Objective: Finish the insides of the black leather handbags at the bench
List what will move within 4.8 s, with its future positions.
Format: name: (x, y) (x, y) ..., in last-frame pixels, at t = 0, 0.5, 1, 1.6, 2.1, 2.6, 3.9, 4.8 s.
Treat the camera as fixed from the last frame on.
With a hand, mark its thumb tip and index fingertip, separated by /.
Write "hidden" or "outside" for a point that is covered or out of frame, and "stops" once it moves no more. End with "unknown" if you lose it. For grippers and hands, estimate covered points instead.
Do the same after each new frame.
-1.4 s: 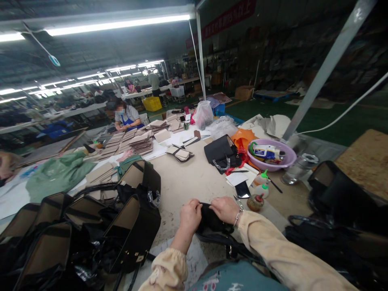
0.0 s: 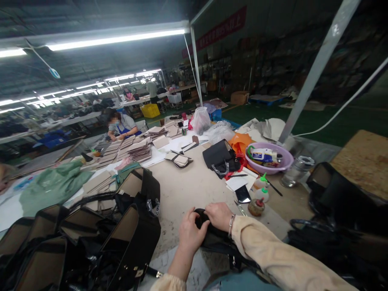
left hand: (205, 221)/(200, 219) (207, 224)/(205, 215) (204, 213)/(206, 216) (203, 212)/(203, 217) (202, 212)/(203, 216) (204, 218)/(204, 214) (197, 238)/(202, 232) unknown
right hand: (206, 212)/(208, 214) (214, 212)/(217, 214) (213, 213)/(215, 215) (213, 214)/(215, 216) (209, 215)/(214, 216) (210, 210)/(211, 211) (208, 210)/(209, 212) unknown

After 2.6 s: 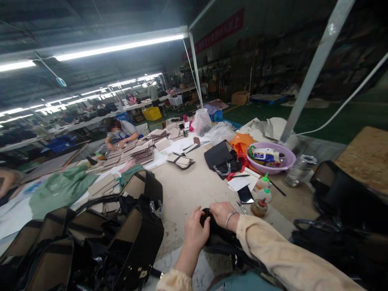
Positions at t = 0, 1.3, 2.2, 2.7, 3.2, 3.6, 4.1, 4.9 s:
black leather handbag with black lining: (219, 239) (223, 242) hidden hidden (212, 244) (209, 242) (206, 240) (213, 237)
left hand: (206, 219)/(206, 215) (199, 239)/(204, 232) unknown

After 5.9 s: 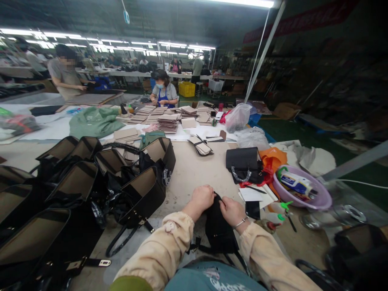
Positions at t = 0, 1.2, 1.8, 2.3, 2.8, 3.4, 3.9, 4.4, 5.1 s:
black leather handbag with black lining: (216, 228) (217, 225) (212, 225) (207, 249) (206, 258) (204, 250) (198, 259) (186, 290) (189, 290)
left hand: (215, 194)/(211, 195) (210, 200)/(209, 187) (194, 200)/(194, 199) (188, 225)/(190, 223) (190, 217)/(188, 218) (192, 218)/(187, 217) (188, 222)/(182, 222) (177, 250)/(171, 247) (190, 244)/(193, 240)
right hand: (221, 201)/(223, 206) (219, 195)/(221, 199) (219, 195)/(219, 198) (219, 212)/(218, 215) (217, 215)/(215, 217) (217, 217)/(216, 219) (216, 221)/(215, 220) (209, 245)/(209, 241) (207, 244)/(207, 239)

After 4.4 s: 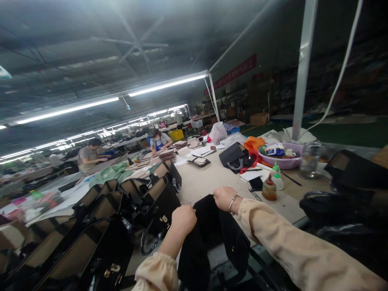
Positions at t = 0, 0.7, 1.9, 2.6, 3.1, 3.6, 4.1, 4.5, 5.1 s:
black leather handbag with black lining: (212, 241) (215, 241) (218, 239) (220, 240) (220, 240) (217, 240) stops
left hand: (194, 210)/(191, 215) (203, 204)/(203, 200) (207, 197)/(204, 201) (207, 197)/(205, 200) (207, 198)/(205, 200) (207, 201)/(206, 200) (203, 204)/(202, 197) (205, 202)/(203, 201) (203, 200)/(203, 201)
right hand: (215, 196)/(217, 199) (214, 197)/(216, 199) (214, 197)/(216, 199) (213, 197)/(215, 197) (211, 195)/(209, 196) (212, 195)/(211, 197) stops

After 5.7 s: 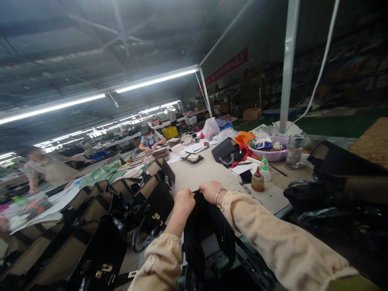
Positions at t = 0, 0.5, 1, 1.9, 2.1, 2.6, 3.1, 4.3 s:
black leather handbag with black lining: (207, 233) (207, 233) (207, 233) (205, 234) (205, 235) (205, 235) (207, 235) (206, 220)

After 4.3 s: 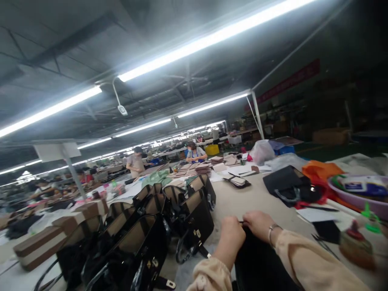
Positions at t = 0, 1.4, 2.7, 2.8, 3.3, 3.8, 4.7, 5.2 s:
black leather handbag with black lining: (261, 265) (260, 287) (264, 288) (263, 288) (259, 286) stops
left hand: (240, 225)/(239, 226) (238, 224)/(237, 225) (236, 222)/(235, 225) (236, 222)/(235, 224) (235, 227)/(232, 218) (233, 225)/(234, 224) stops

